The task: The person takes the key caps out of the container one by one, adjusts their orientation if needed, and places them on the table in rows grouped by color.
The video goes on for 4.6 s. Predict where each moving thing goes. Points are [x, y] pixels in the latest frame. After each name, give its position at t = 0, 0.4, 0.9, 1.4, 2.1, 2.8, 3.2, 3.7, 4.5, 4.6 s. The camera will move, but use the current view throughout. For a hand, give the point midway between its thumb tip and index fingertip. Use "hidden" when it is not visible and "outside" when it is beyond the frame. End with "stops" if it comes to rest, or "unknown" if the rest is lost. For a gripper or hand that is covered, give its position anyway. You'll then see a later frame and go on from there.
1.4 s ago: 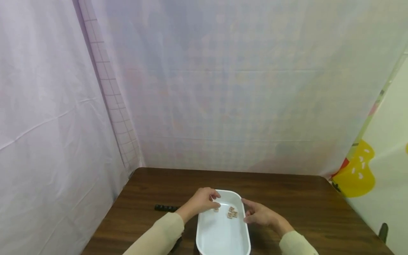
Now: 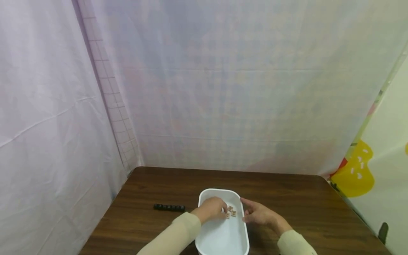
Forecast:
beige key cap: [228, 215] [226, 214] [223, 211] [219, 208] [193, 199] [169, 212] [169, 218] [170, 223] stops
left hand: [231, 212] [234, 216] [231, 213] [225, 207] [201, 197] [177, 210] [176, 218] [177, 222] [176, 219] [176, 216]

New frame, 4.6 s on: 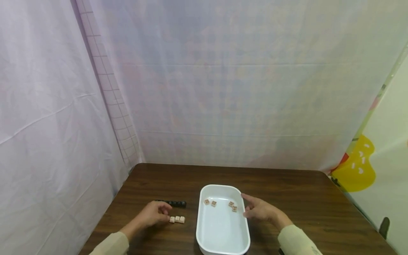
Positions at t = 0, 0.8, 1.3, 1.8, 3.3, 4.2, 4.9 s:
beige key cap: [235, 208] [235, 208] [235, 208] [235, 208] [229, 211] [218, 201] [196, 195]
left hand: [177, 212] [205, 195] [218, 194] [235, 201] [236, 210] [225, 200] [204, 194]

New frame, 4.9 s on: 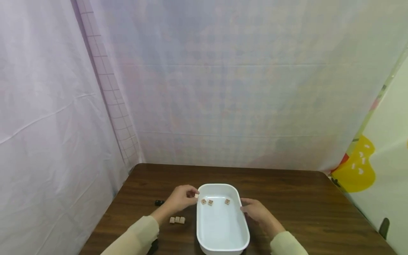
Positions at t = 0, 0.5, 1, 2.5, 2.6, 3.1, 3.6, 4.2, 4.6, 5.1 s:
beige key cap: [196, 196] [174, 201] [164, 214] [167, 219] stops
left hand: [204, 194] [183, 199] [172, 212] [173, 217] [172, 217] [182, 203] [206, 191] [231, 194] [235, 200] [235, 205]

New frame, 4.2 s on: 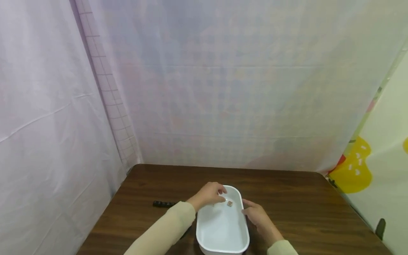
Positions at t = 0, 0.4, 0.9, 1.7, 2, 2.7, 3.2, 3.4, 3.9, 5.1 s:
beige key cap: [229, 203] [229, 203] [228, 205] [226, 204] [223, 204] [214, 197] [202, 192] [198, 192] [180, 198] [161, 219]
left hand: [231, 195] [235, 201] [234, 206] [234, 204] [229, 203] [221, 196] [210, 190] [206, 191] [188, 197] [167, 218]

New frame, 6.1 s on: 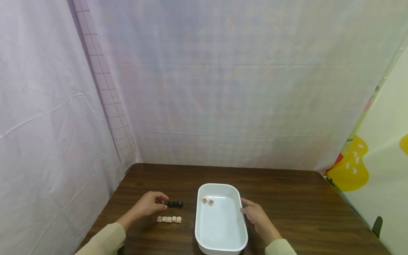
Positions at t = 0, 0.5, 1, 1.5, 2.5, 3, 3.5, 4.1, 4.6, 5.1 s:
beige key cap: [210, 203] [210, 203] [210, 203] [212, 201] [215, 198] [213, 197] [200, 194] [169, 198] [154, 208] [152, 216]
left hand: [175, 202] [205, 190] [218, 197] [218, 201] [222, 199] [220, 196] [208, 193] [178, 196] [162, 207] [159, 215]

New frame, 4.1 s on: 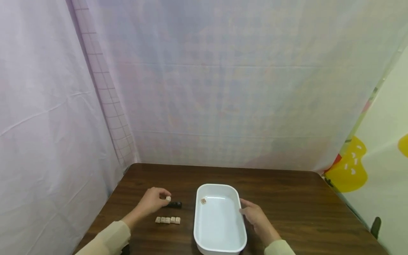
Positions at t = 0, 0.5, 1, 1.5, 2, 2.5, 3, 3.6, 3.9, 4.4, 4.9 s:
beige key cap: [168, 198] [153, 209] [151, 217] stops
left hand: [178, 197] [161, 207] [158, 216] [160, 217] [160, 211] [176, 197] [207, 192] [210, 197] [210, 197] [211, 196] [214, 194]

